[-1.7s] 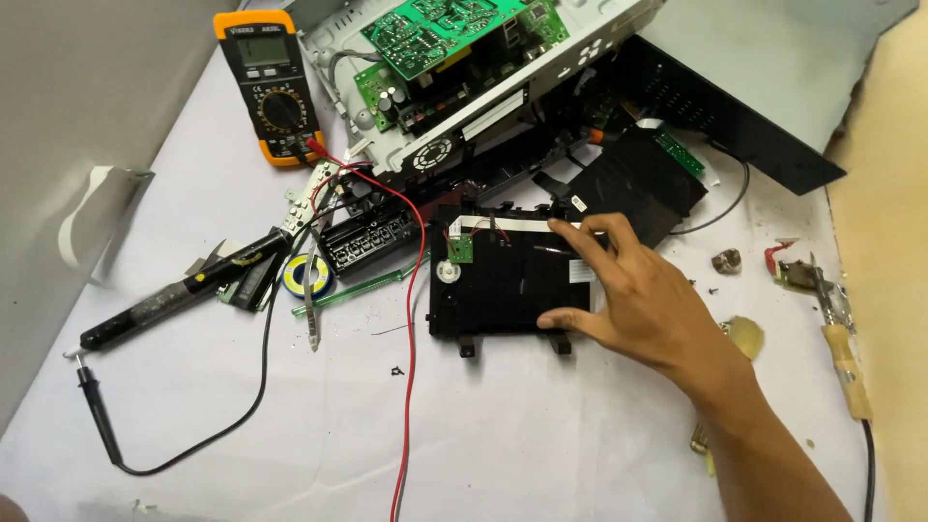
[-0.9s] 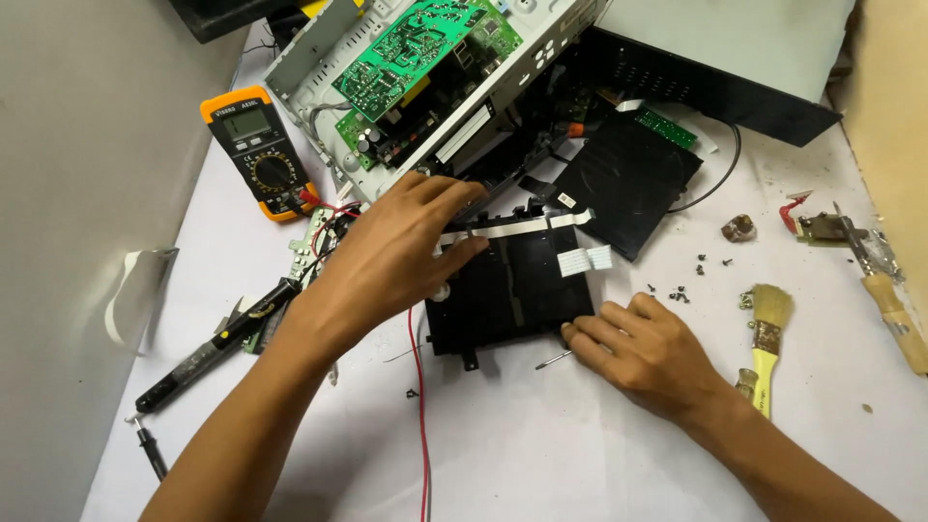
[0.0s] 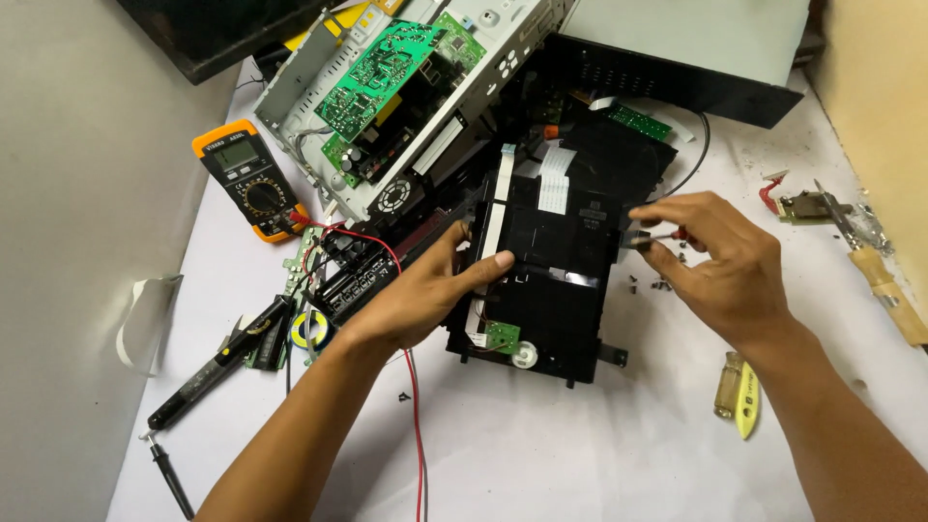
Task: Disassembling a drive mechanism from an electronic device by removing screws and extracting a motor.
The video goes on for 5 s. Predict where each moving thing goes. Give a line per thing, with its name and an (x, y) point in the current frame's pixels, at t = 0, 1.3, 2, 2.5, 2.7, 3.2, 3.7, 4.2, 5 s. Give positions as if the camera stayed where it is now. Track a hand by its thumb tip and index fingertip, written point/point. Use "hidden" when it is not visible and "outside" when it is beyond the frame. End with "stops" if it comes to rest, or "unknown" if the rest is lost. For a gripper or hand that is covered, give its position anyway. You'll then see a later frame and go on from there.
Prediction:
black disc drive mechanism: (544, 276) (530, 244) (522, 252) (521, 254) (521, 258) (528, 264) (533, 264) (537, 259) (538, 255)
small red-handled screwdriver: (671, 236) (600, 346) (602, 350) (601, 350) (601, 353) (594, 348) (585, 362) (564, 382) (550, 393)
small green circuit board: (502, 336) (525, 297) (527, 306) (529, 308) (531, 307) (538, 312) (530, 318) (513, 319) (517, 312)
left hand: (509, 260)/(478, 220) (483, 237)/(483, 238) (481, 246)/(437, 261) (478, 258)/(448, 269) (484, 266)/(474, 271) (493, 275)/(485, 270) (487, 270)/(492, 262) (494, 273)/(481, 238) (560, 312)/(463, 226)
right hand: (644, 242)/(637, 226) (590, 349)/(564, 313) (584, 344)/(566, 320) (579, 339)/(569, 322) (579, 340)/(569, 324) (570, 350)/(560, 311) (565, 362)/(541, 315) (539, 396)/(517, 329) (556, 399)/(533, 356)

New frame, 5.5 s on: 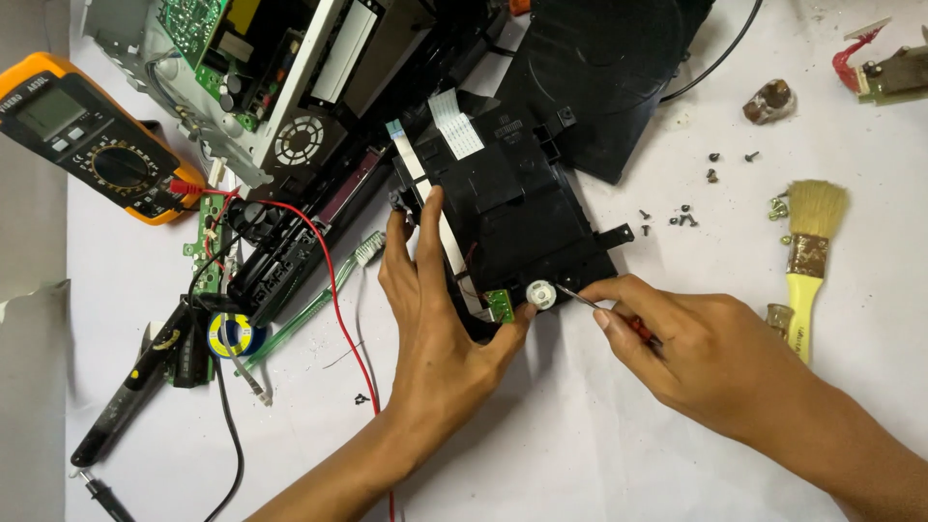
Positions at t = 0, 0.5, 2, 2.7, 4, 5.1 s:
small red-handled screwdriver: (621, 318) (619, 321) (608, 306) (623, 297) (601, 294) (611, 298)
left hand: (535, 303)/(428, 198) (555, 298)/(533, 277) (553, 299)/(522, 271) (549, 297)/(533, 272) (530, 304)/(526, 309) (515, 297)/(530, 290)
right hand: (605, 324)/(588, 294) (603, 325)/(599, 301) (593, 300)/(594, 297) (611, 297)/(608, 292) (562, 306)/(549, 264) (587, 303)/(583, 287)

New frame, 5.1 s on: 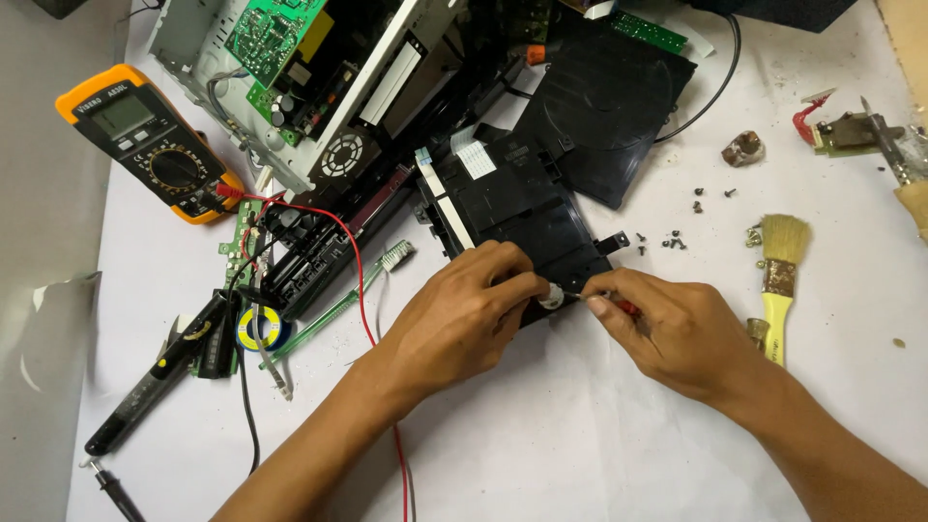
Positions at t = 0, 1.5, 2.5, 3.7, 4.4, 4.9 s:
small red-handled screwdriver: (615, 303) (608, 301) (609, 312) (595, 321) (592, 309) (600, 322)
left hand: (533, 296)/(547, 290) (540, 306)/(542, 310) (531, 299)/(530, 318) stops
right hand: (594, 307)/(589, 294) (599, 304)/(597, 295) (591, 314)/(591, 307) (573, 322)/(569, 274) (580, 315)/(585, 297) (571, 312)/(563, 274)

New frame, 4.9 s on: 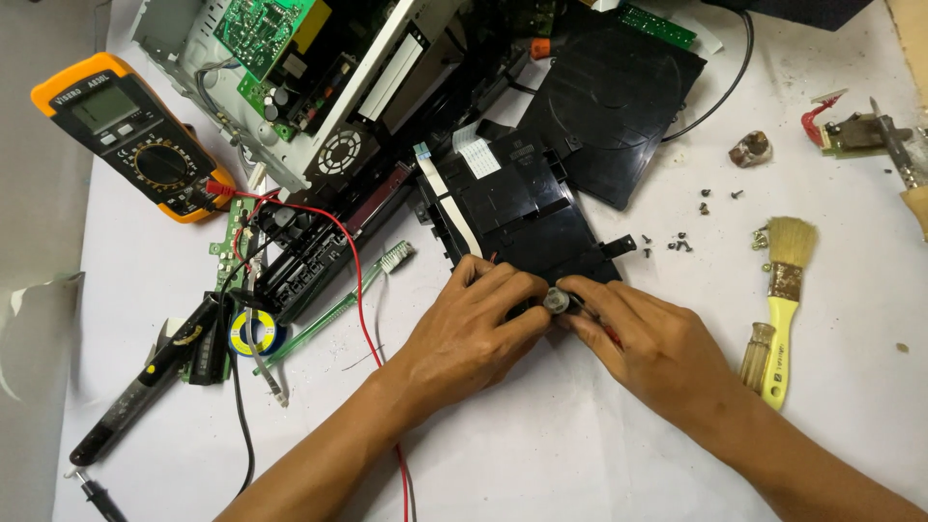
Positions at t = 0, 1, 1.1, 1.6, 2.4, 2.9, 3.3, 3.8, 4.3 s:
small red-handled screwdriver: (605, 328) (636, 362) (637, 362) (623, 344) (622, 342) (602, 324) stops
left hand: (542, 305)/(534, 321) (543, 321)/(550, 323) (541, 322)/(549, 323) (540, 320)/(548, 322) (537, 308)/(538, 322) (555, 308)/(547, 318) (563, 316)/(543, 325) (559, 313)/(543, 325) (556, 309)/(544, 322)
right hand: (575, 316)/(567, 278) (570, 311)/(563, 269) (574, 310)/(566, 272) (567, 305)/(559, 294) (590, 294)/(554, 300) (591, 340)/(598, 316) (590, 323)/(591, 305) stops

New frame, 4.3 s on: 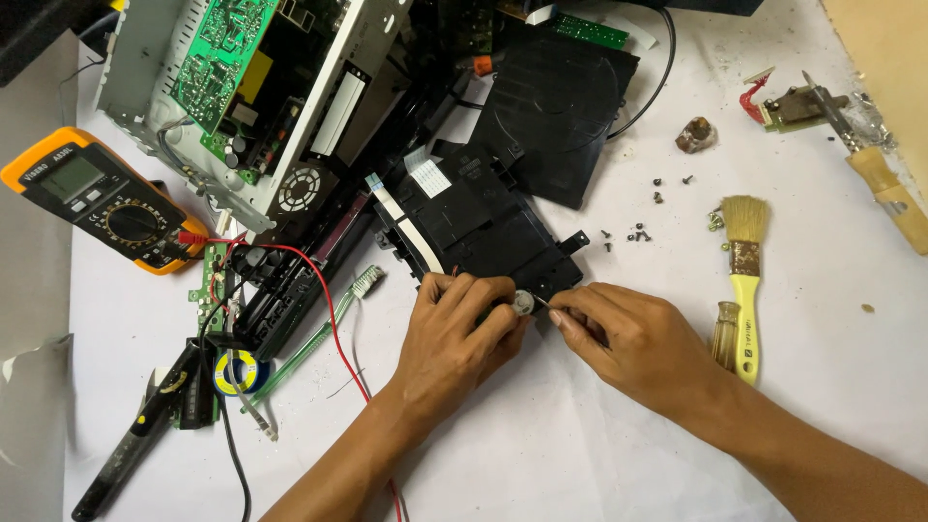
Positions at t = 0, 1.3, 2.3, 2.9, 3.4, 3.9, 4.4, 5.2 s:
small red-handled screwdriver: (573, 319) (580, 312) (576, 311) (568, 312) (582, 322) (586, 331) stops
left hand: (521, 313)/(510, 327) (522, 314)/(510, 330) (524, 311)/(507, 327) (523, 309)/(508, 326) (526, 318)/(507, 329) (500, 332)/(500, 330) (511, 337)/(508, 338) (498, 328)/(482, 339)

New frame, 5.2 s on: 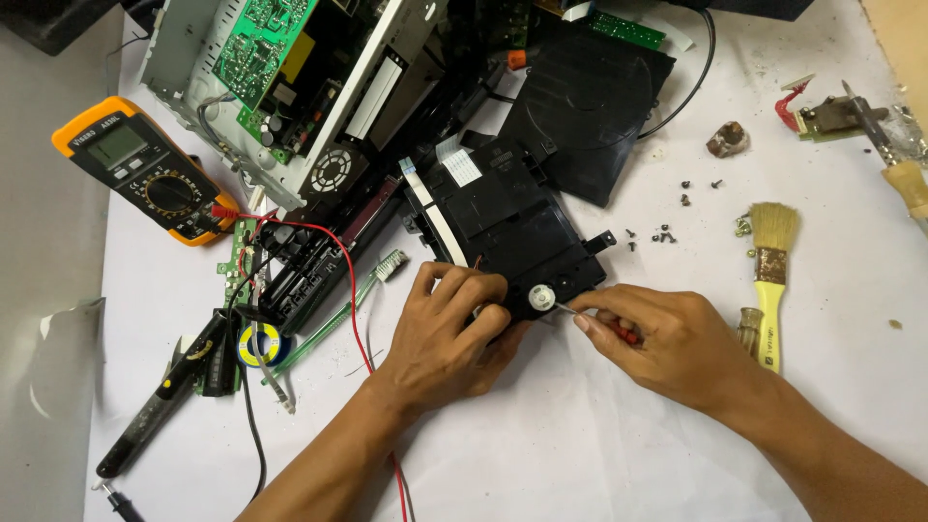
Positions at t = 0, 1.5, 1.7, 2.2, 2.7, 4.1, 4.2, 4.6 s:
small red-handled screwdriver: (609, 325) (589, 281) (585, 289) (585, 317) stops
small green circuit board: hidden (465, 320) (465, 320) hidden hidden (484, 320) stops
left hand: (521, 317)/(504, 326) (485, 341)/(469, 336) (480, 340)/(468, 336) (490, 340)/(473, 339) (491, 343)/(476, 337) (511, 328)/(526, 310) stops
right hand: (579, 320)/(575, 306) (591, 283)/(579, 268) (581, 295)/(577, 279) (593, 326)/(584, 306) (592, 323)/(581, 308) (583, 332)/(582, 322) stops

